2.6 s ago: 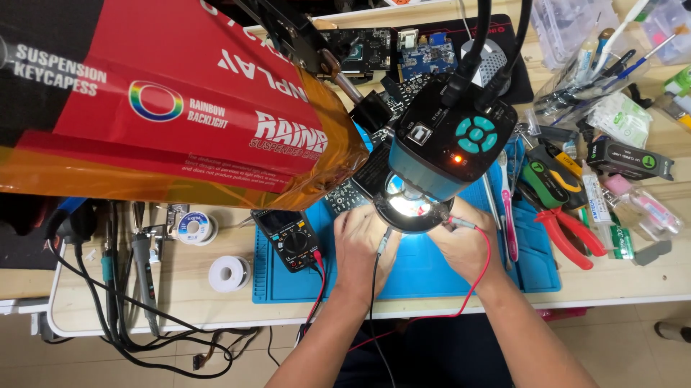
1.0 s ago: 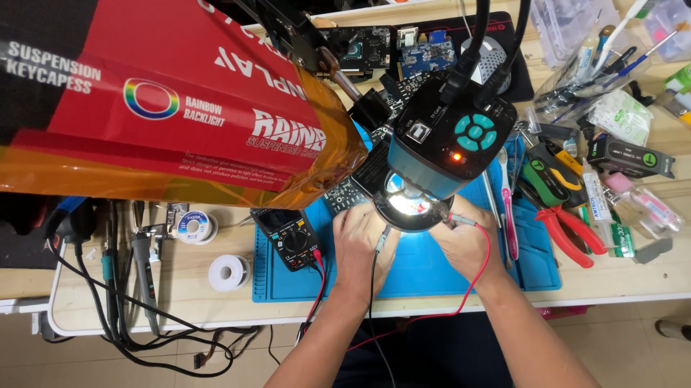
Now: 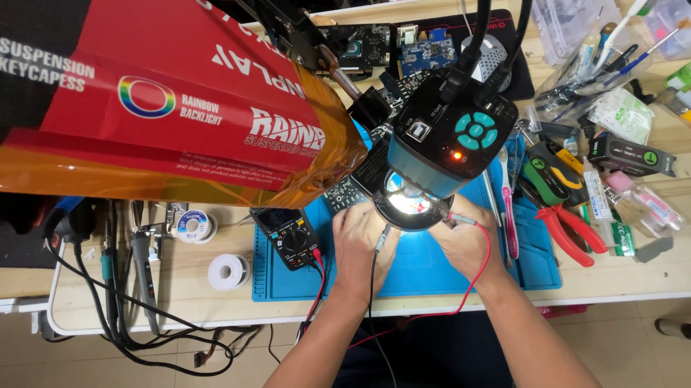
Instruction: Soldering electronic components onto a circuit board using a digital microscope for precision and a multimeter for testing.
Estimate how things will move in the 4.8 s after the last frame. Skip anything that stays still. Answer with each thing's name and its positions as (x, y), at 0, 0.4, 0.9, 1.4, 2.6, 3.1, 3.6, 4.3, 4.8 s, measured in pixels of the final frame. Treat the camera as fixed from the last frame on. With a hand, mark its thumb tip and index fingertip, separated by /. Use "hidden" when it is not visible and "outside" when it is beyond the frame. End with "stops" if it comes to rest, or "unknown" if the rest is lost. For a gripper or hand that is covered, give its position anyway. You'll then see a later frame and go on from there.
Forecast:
red multimeter probe: (453, 217) (454, 217) (453, 217) (452, 217) (452, 216) (451, 217) (451, 217) (463, 215) (434, 327)
black multimeter probe: (384, 233) (384, 234) (385, 233) (384, 233) (384, 234) (384, 234) (384, 233) (389, 236) (383, 350)
left hand: (398, 219)/(392, 223) (397, 220)/(390, 223) (397, 220)/(390, 228) (400, 221)/(392, 227) (399, 219)/(393, 224) (398, 217)/(393, 223) (398, 218)/(394, 223) (406, 224)/(397, 234) (394, 330)/(410, 312)
right hand: (440, 218)/(443, 231) (441, 217)/(444, 229) (441, 219)/(441, 230) (442, 218)/(441, 229) (441, 217)/(441, 229) (441, 219)/(442, 230) (438, 218)/(443, 231) (449, 213)/(446, 213) (409, 337)/(413, 329)

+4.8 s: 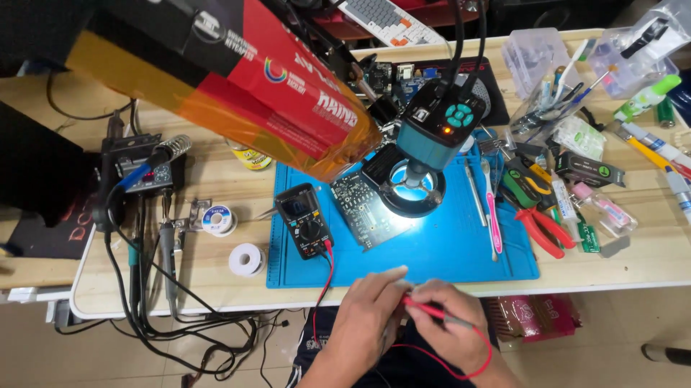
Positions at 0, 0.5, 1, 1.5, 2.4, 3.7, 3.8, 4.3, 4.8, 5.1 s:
red multimeter probe: (432, 311) (291, 315) (245, 203) (260, 225) stops
black multimeter probe: (389, 323) (300, 257) (222, 198) (244, 213) stops
black circuit board: (373, 205) (373, 205) (373, 205) (373, 205) (383, 213) (396, 211) stops
left hand: (399, 304)/(413, 286) (267, 291)/(271, 268) (226, 192)/(234, 177) (211, 223)/(207, 181) (391, 283)/(376, 250) (400, 237)/(374, 192) (397, 237)/(376, 192) (395, 233)/(377, 191) (394, 233)/(371, 185) (392, 236)/(368, 185)
right hand: (412, 306)/(415, 299) (414, 333)/(412, 330) (427, 310)/(423, 305) (427, 231)/(427, 235) (420, 193)/(422, 187) (439, 215)/(432, 210) stops

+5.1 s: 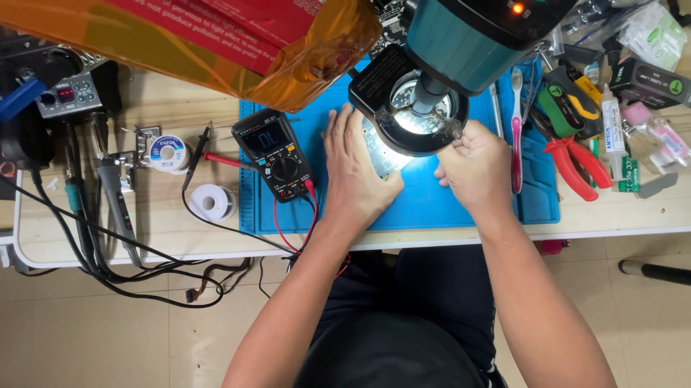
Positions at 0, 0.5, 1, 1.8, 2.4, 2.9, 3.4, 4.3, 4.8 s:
black circuit board: (394, 142) (394, 142) (390, 143) (394, 149) (397, 156) (398, 156) (401, 158) (403, 161) (401, 154)
left hand: (387, 176)/(359, 109) (388, 173)/(358, 107) (385, 173)/(360, 110) (394, 180)/(362, 116) (408, 181)/(365, 122) (413, 186)/(366, 123) (417, 194)/(368, 127) (413, 192)/(374, 126) (406, 190)/(371, 122)
right hand: (447, 149)/(441, 149) (441, 138)/(440, 151) (443, 149)/(435, 148) (449, 153)/(437, 150) (452, 149)/(436, 150) (449, 145)/(437, 144) (449, 144)/(441, 139) (453, 146)/(447, 139) (454, 144)/(449, 137)

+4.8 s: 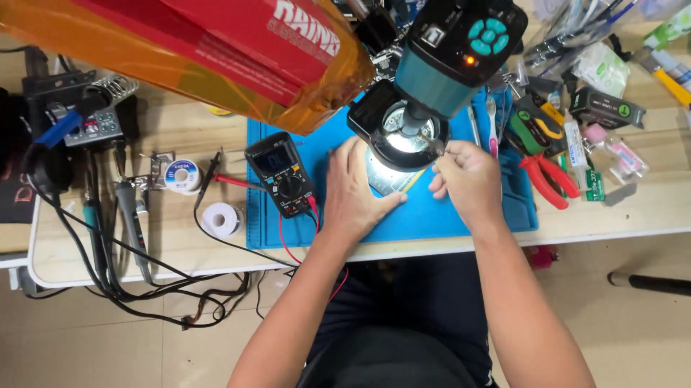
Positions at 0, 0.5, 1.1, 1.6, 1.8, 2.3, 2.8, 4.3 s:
black circuit board: (394, 167) (394, 165) (392, 162) (389, 161) (389, 161) (383, 158) stops
left hand: (400, 200)/(366, 140) (397, 193)/(365, 137) (395, 189)/(366, 138) (392, 187)/(363, 138) (390, 187)/(362, 138) (386, 184)/(358, 136) (377, 180)/(354, 133) (382, 176)/(357, 129)
right hand: (440, 158)/(435, 152) (438, 164)/(430, 166) (437, 164)/(427, 167) (436, 165)/(432, 177) (435, 166)/(430, 177) (431, 155)/(426, 164) (429, 151)/(421, 159) (434, 155)/(430, 168)

